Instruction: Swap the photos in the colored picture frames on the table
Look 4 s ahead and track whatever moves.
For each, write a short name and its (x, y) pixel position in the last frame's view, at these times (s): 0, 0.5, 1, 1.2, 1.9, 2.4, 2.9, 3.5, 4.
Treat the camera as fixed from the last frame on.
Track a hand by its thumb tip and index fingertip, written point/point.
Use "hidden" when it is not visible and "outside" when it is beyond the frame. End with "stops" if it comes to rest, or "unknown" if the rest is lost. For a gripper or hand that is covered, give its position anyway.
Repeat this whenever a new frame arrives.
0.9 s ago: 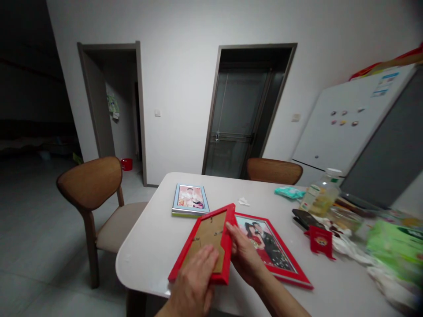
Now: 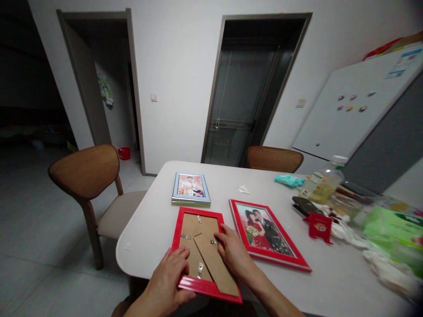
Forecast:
smaller red picture frame: (204, 251) (203, 248) (204, 247) (203, 246) (204, 247) (204, 247) (209, 255) (207, 245) (212, 242)
brown backing board with stand: (203, 249) (201, 248) (200, 249) (201, 246) (202, 245) (203, 246) (198, 243) (153, 242) (147, 246)
left hand: (194, 298)/(191, 274) (194, 297)/(192, 276) (194, 295)/(193, 273) (195, 295)/(194, 273) (193, 294)/(192, 275) (194, 293)/(195, 268) (192, 255)/(190, 237) (144, 239)/(144, 230) (196, 271)/(196, 240)
right hand: (220, 242)/(213, 236) (204, 226)/(201, 223) (194, 225)/(193, 220) (186, 232)/(187, 235) (203, 267)/(197, 266) (205, 251)/(201, 233) (205, 244)/(200, 228) (227, 242)/(223, 224) (231, 229)/(234, 211)

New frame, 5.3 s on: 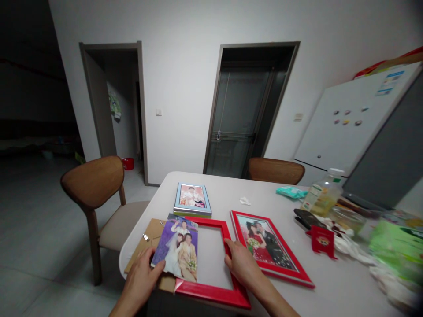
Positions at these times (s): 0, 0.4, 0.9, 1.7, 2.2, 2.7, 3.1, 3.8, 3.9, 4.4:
purple wedding photo with cream back: (178, 247) (181, 250) (182, 250) (192, 235) (215, 252) (213, 255) (210, 254) (207, 251) stops
left hand: (162, 259)/(161, 252) (164, 268)/(165, 251) (171, 277)/(178, 258) (188, 240)/(189, 232) (201, 270)/(198, 244) (195, 283)/(196, 255) (195, 283)/(198, 258) (196, 286)/(199, 264) (197, 285)/(199, 264) (169, 287)/(173, 262)
right hand: (229, 254)/(225, 241) (227, 255)/(223, 244) (203, 255)/(200, 239) (207, 231)/(206, 224) (228, 238)/(226, 225) (225, 238)/(220, 224) (223, 236)/(217, 224) (214, 241)/(213, 230) (212, 243)/(211, 231) (214, 244)/(214, 229)

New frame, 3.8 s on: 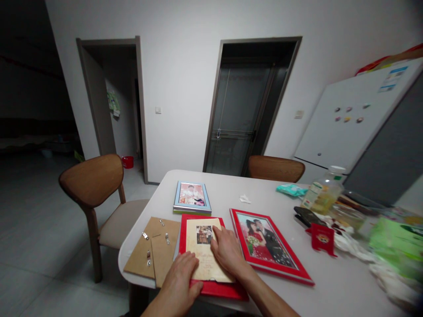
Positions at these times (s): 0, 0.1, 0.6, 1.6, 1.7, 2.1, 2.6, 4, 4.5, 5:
smaller red picture frame: (208, 254) (208, 254) (208, 254) (208, 254) (208, 254) (208, 254) (208, 254) (203, 246) stops
brown backing board with stand: (154, 247) (154, 247) (153, 248) (161, 250) (170, 248) (212, 248) (209, 250) (202, 244) (201, 243) (199, 242)
left hand: (197, 284)/(199, 262) (197, 284)/(199, 262) (170, 285)/(173, 260) (155, 271)/(157, 245) (162, 272)/(164, 242) (202, 272)/(202, 237) (208, 274)/(208, 253) (199, 288)/(198, 274) (201, 289)/(199, 264) (201, 290)/(199, 269)
right hand: (214, 239)/(213, 228) (212, 241)/(212, 229) (214, 242)/(214, 228) (174, 275)/(167, 259) (186, 267)/(178, 254) (233, 252)/(225, 246) (227, 274)/(221, 264) (209, 240)/(207, 241) (213, 238)/(212, 241) (208, 257)/(203, 257)

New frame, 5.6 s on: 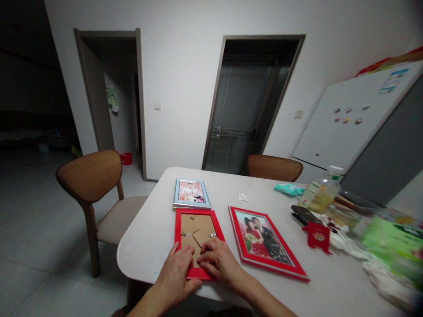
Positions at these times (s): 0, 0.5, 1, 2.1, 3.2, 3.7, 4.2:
left hand: (200, 285)/(198, 261) (200, 289)/(198, 264) (198, 287)/(198, 257) (198, 289)/(199, 256) (196, 291)/(196, 269) stops
right hand: (202, 264)/(199, 266) (205, 271)/(200, 272) (187, 237)/(186, 240) (184, 237)/(185, 239) (199, 222)/(199, 217) (195, 219)/(198, 218) (208, 221)/(206, 218)

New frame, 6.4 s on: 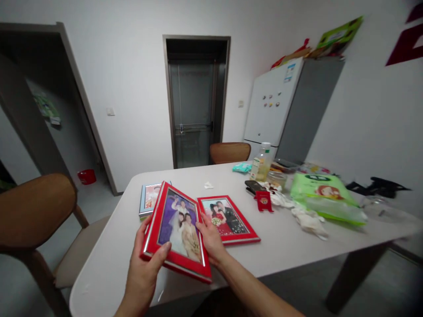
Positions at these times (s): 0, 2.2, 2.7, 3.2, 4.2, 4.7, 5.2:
smaller red picture frame: (178, 229) (226, 213) stops
purple wedding photo with cream back: (180, 226) (226, 213) stops
light blue picture frame: (149, 199) (149, 199) (149, 199) (153, 200) (158, 256) (167, 261) (167, 261)
brown backing board with stand: hidden hidden hidden hidden (166, 250) (170, 259) (170, 258)
right hand: (196, 221)/(197, 210) (184, 246)/(178, 236) (176, 241)/(173, 232) (162, 214)/(159, 208) (184, 233)/(175, 233) (192, 249)/(190, 230) (188, 242)/(185, 241)

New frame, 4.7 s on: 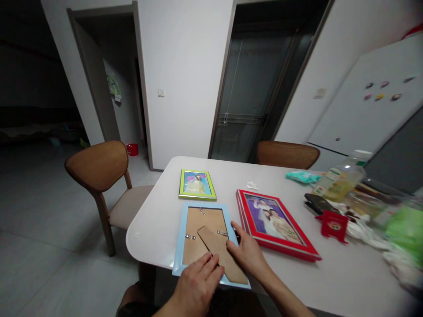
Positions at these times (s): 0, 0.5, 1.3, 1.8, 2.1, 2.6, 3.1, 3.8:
light blue picture frame: (208, 241) (207, 240) (207, 240) (207, 239) (206, 240) (207, 240) (206, 239) (216, 245)
brown backing board with stand: (207, 240) (206, 239) (206, 238) (206, 237) (207, 238) (206, 238) (205, 237) (188, 227)
left hand: (218, 281)/(225, 269) (197, 282)/(197, 267) (198, 281)/(198, 266) (198, 281)/(197, 265) (197, 281)/(198, 265) (198, 281)/(199, 265) (197, 281)/(199, 265) (176, 230)/(174, 220)
right hand: (231, 240)/(229, 221) (226, 232)/(221, 230) (199, 246)/(195, 239) (189, 233)/(190, 231) (195, 224)/(195, 222) (203, 216)/(201, 212) (204, 238)/(204, 225) (206, 229)/(204, 218)

